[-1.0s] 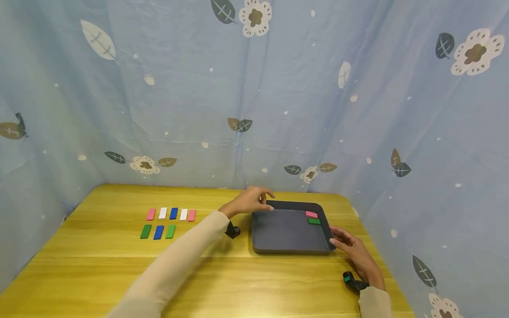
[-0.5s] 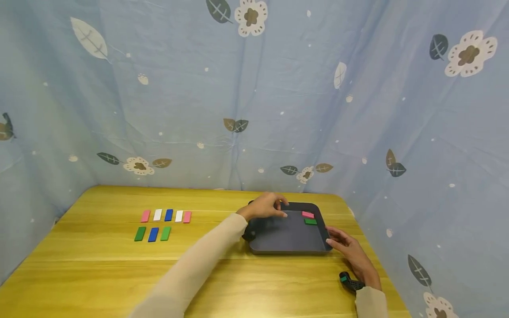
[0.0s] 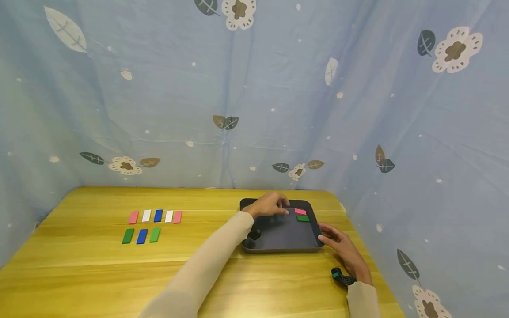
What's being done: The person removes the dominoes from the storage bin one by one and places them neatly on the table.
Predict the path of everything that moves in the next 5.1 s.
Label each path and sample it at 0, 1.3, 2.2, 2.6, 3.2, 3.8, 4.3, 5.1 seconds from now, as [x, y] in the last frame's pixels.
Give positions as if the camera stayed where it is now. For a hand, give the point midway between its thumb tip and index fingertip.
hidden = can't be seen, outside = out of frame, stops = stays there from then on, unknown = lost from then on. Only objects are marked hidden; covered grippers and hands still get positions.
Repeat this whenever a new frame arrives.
dark green domino: [303, 218] [306, 222] [305, 221] [303, 216] [296, 210] [283, 210] [272, 211] [253, 210]
left hand: [287, 210] [300, 224] [303, 223] [301, 217] [294, 212] [281, 210] [270, 213] [251, 212]

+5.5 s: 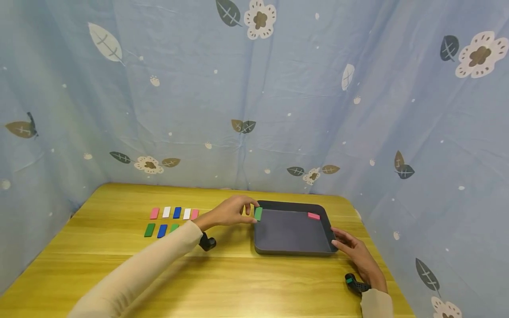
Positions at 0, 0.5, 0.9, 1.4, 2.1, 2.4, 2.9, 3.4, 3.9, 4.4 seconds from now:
dark green domino: [258, 214] [247, 217] [233, 219] [217, 221] [200, 226] [191, 229] [184, 231] stops
left hand: [255, 215] [244, 217] [230, 221] [215, 223] [197, 226] [188, 229] [182, 231] [181, 231] [190, 224] [221, 213]

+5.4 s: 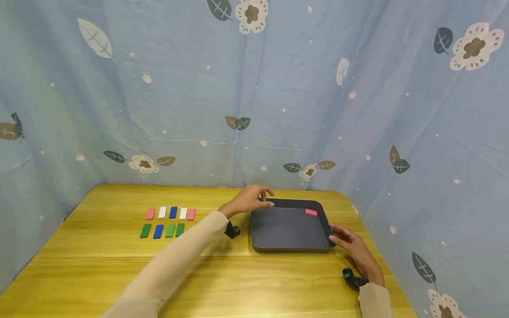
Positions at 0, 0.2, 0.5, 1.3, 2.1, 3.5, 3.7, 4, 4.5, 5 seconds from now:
pink domino: [311, 212] [311, 212] [311, 212] [311, 212] [311, 212] [314, 220] [313, 220] [312, 217] [308, 211] [297, 206]
left hand: [272, 202] [280, 202] [290, 203] [300, 207] [303, 214] [311, 220] [310, 220] [310, 217] [305, 213] [295, 207]

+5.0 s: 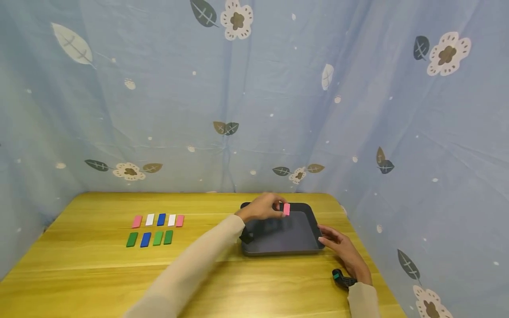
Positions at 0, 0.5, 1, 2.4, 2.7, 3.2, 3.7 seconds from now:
pink domino: [286, 209] [278, 210] [270, 212] [232, 217] [223, 220] [210, 227] [199, 232]
left hand: [285, 210] [276, 211] [267, 212] [228, 218] [219, 222] [207, 228] [195, 232]

